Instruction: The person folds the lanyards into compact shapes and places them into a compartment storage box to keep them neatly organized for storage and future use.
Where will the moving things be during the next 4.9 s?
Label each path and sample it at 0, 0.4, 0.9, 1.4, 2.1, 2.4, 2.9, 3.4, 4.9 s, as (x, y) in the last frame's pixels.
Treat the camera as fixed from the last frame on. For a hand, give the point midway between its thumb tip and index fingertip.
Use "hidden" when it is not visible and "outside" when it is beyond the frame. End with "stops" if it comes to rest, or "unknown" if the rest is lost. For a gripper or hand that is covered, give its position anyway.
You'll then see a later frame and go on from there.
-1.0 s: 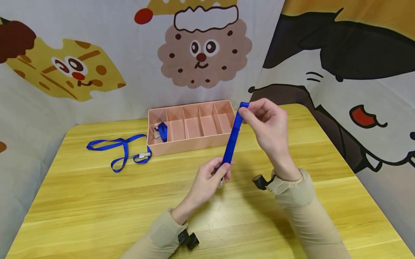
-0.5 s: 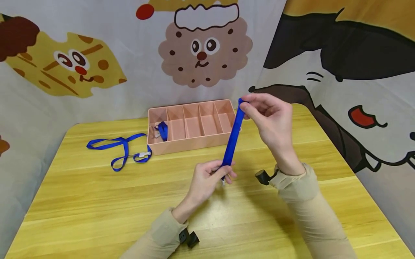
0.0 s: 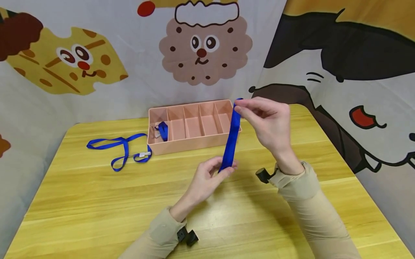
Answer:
blue lanyard with white clip: (231, 140) (221, 142) (216, 142) (215, 140) (221, 143) (220, 145) (221, 146) (218, 150) (193, 154)
left hand: (236, 167) (228, 156) (222, 153) (218, 153) (224, 157) (223, 159) (223, 160) (218, 160) (194, 140)
right hand: (239, 106) (224, 118) (221, 116) (223, 114) (228, 113) (228, 114) (234, 112) (235, 127) (200, 166)

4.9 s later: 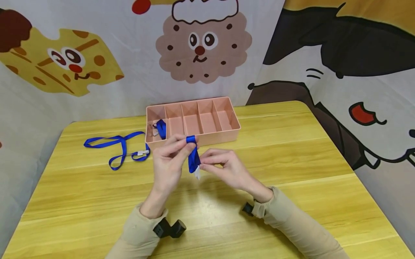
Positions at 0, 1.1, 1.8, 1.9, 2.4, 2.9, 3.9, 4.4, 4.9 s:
blue lanyard with white clip: (193, 155) (198, 157) (202, 159) (202, 160) (214, 147) (213, 146) (211, 146) (210, 149) (207, 152)
left hand: (194, 141) (201, 144) (207, 147) (207, 147) (212, 147) (216, 151) (213, 149) stops
right hand: (199, 166) (202, 159) (201, 161) (202, 162) (213, 150) (214, 144) stops

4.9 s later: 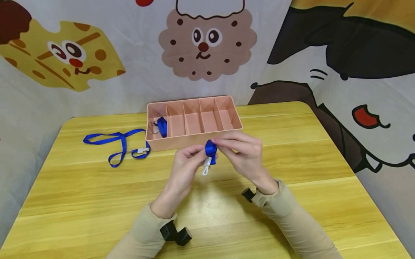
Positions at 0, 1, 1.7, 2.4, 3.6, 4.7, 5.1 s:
blue lanyard with white clip: (210, 152) (205, 145) (202, 145) (202, 145) (199, 143) (188, 139) (188, 139)
left hand: (214, 150) (206, 142) (203, 141) (203, 142) (200, 140) (188, 133) (188, 134)
right hand: (216, 143) (213, 139) (207, 144) (206, 144) (205, 142) (243, 119) (241, 121)

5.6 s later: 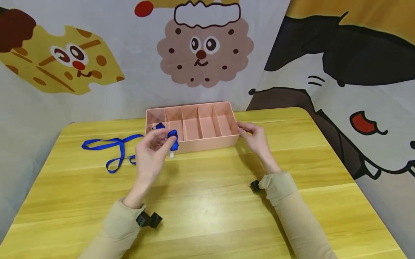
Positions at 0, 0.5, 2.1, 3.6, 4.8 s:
blue lanyard with white clip: (173, 140) (149, 128) (174, 123) (177, 134) (175, 133)
left hand: (172, 135) (152, 121) (177, 118) (182, 127) (132, 128)
right hand: (239, 126) (239, 125) (239, 127) (239, 127) (180, 155)

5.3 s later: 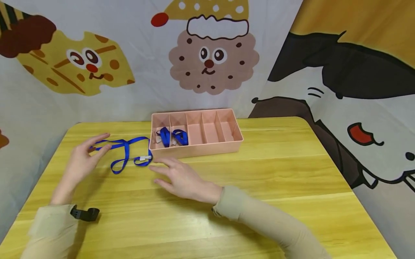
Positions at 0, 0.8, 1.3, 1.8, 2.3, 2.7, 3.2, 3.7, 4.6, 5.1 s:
blue lanyard with white clip: (123, 149) (123, 149) (128, 151) (133, 160) (159, 177) (189, 179) (210, 174) (211, 174) (206, 169) (205, 169)
left hand: (110, 140) (108, 142) (108, 149) (113, 163) (134, 178) (162, 179) (185, 177) (183, 178) (153, 175) (176, 170)
right hand: (151, 174) (128, 166) (134, 167) (148, 184) (184, 193) (215, 187) (237, 173) (242, 170) (258, 169) (252, 170)

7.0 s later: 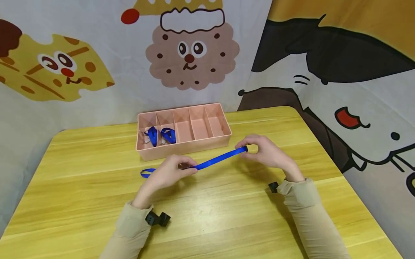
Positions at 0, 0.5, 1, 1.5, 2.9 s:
blue lanyard with white clip: (199, 167) (201, 166) (203, 166) (203, 164) (183, 165)
left hand: (199, 170) (199, 171) (202, 172) (201, 168) (183, 161)
right hand: (240, 153) (244, 143) (247, 137) (236, 136) (195, 155)

